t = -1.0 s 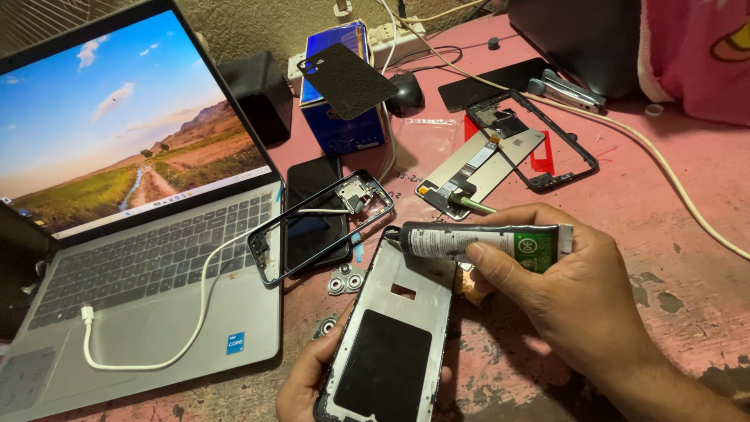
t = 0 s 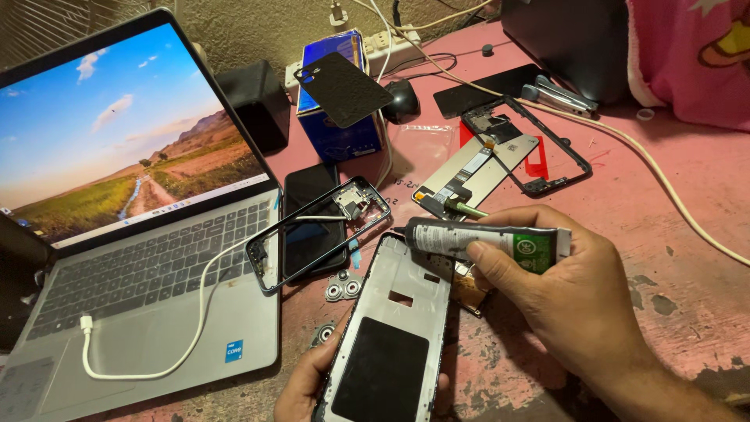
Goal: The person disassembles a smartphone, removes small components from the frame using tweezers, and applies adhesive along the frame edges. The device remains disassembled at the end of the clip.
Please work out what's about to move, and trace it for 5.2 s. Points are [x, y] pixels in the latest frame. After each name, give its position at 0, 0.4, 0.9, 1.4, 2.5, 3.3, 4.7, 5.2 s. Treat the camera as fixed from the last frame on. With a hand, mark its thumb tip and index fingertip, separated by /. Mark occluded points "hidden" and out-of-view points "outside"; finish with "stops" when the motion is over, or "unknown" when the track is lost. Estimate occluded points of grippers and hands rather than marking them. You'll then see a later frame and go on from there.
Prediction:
silver phone frame with black patch: [386, 334] [385, 333] [388, 334] [385, 333] [384, 333] [385, 336] [352, 317] [363, 329]
green and white adhesive tube: [487, 244] [485, 245] [487, 245] [485, 246] [477, 264] [472, 292] [545, 246] [584, 280]
left hand: [338, 336]/[374, 300] [338, 331]/[381, 289] [337, 329]/[382, 287] [333, 326]/[382, 293] [332, 332]/[379, 302] [333, 330]/[387, 300] [390, 365]/[311, 265] [399, 373]/[331, 263]
right hand: [478, 250]/[482, 230] [478, 255]/[483, 236] [477, 253]/[480, 235] [477, 254]/[482, 235] [472, 279]/[481, 253] [471, 313]/[474, 276] [537, 259]/[544, 231] [580, 287]/[582, 268]

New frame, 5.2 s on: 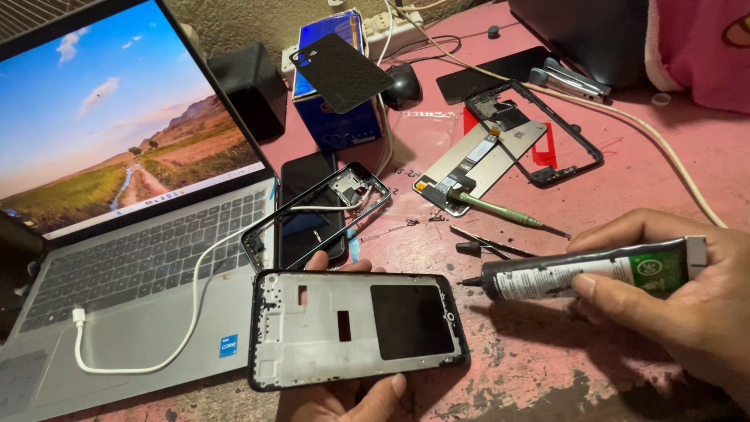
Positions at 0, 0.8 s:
green and white adhesive tube: [589, 273] [564, 274]
left hand: [395, 371]/[324, 257] [400, 362]/[327, 238]
right hand: [585, 281]/[587, 261] [545, 285]/[552, 256]

